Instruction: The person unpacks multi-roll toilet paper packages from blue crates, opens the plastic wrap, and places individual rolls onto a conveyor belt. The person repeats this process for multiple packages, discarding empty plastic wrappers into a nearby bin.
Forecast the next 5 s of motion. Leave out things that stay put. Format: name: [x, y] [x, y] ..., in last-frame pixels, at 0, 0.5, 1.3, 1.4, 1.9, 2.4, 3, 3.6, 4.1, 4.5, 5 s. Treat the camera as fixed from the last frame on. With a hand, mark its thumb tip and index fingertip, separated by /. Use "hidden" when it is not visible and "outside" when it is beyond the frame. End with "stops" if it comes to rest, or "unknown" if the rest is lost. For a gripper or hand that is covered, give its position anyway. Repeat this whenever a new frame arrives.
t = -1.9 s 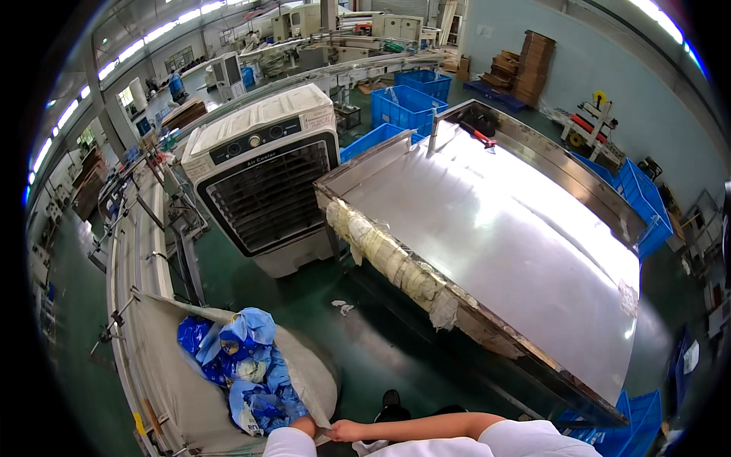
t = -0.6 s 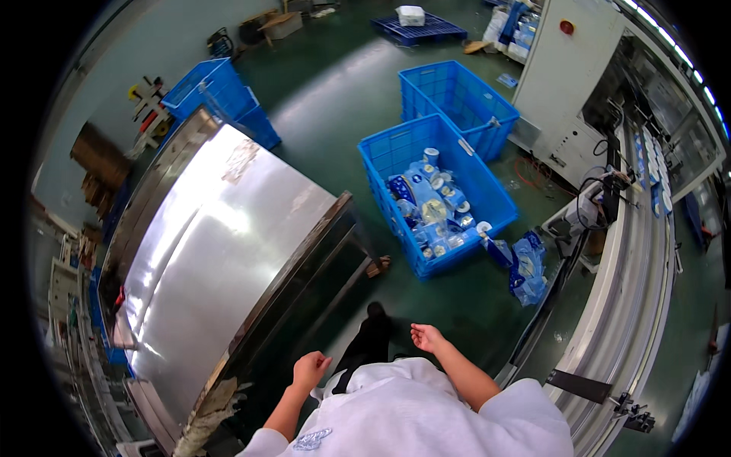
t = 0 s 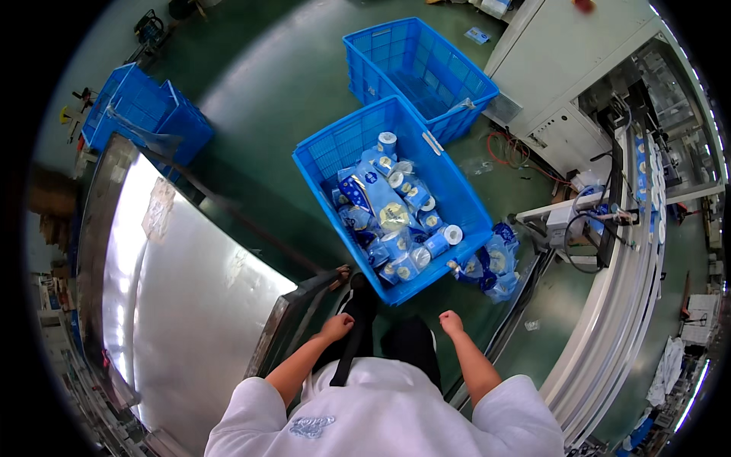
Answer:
blue plastic crate with a wrapper tied on: [391, 200] [392, 195] [387, 181] [383, 177] [352, 170] [337, 148] [198, 113] [110, 194] [86, 231] [99, 226] [96, 239]
bunch of blue toilet paper packages: [391, 215] [392, 208] [370, 183] [369, 183] [362, 185] [351, 164] [223, 125] [125, 183] [117, 287] [109, 310] hidden
left hand: [351, 325]/[350, 321] [379, 297]/[367, 298] [315, 223]/[307, 229] [320, 225]/[312, 231] [330, 250]/[324, 257] [299, 248]/[284, 254] [227, 301]/[220, 306] [259, 303]/[263, 304] [231, 266]/[226, 282] [147, 313]/[149, 333] [69, 308]/[63, 330]
right hand: [440, 317]/[440, 318] [480, 230]/[489, 220] [463, 134]/[466, 128] [462, 135]/[465, 126] [456, 135]/[453, 130] [472, 70]/[465, 69] outside unknown

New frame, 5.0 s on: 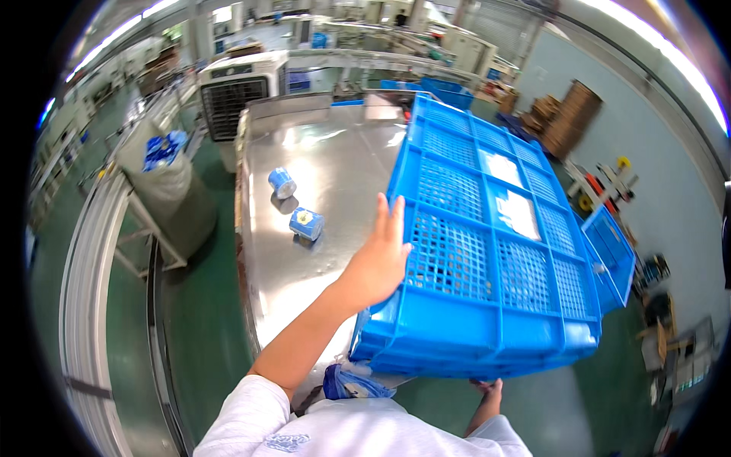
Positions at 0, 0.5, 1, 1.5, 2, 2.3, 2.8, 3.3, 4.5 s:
blue plastic crate with a wrapper tied on: [480, 240] [461, 237] [400, 212] [413, 189] [466, 186] [472, 194] stops
blue-wrapped toilet paper roll: hidden hidden hidden [300, 352] [300, 352] [332, 381] [311, 388] [172, 452] [80, 361]
left hand: [404, 242]/[393, 196] [369, 249]/[383, 216] [246, 275]/[252, 251] [287, 258]/[290, 238] [363, 318]/[362, 304] [339, 398]/[322, 372] [332, 399]/[304, 373] outside/[171, 438] [80, 349]/[72, 350]
right hand: [498, 372]/[488, 375] [500, 353]/[489, 355] [529, 303]/[518, 303] [546, 261]/[535, 259] [546, 263]/[552, 262] [532, 260]/[545, 257] [367, 370]/[373, 342] [205, 428]/[205, 420] [220, 352]/[230, 351]

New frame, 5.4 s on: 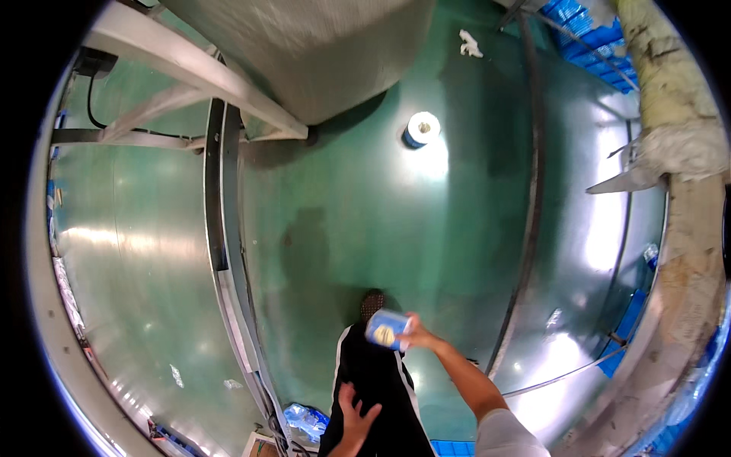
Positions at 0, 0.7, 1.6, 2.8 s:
left hand: [375, 406]/[349, 386] [347, 336]/[370, 325] unknown
right hand: [398, 339]/[406, 316] [435, 139]/[424, 116] unknown

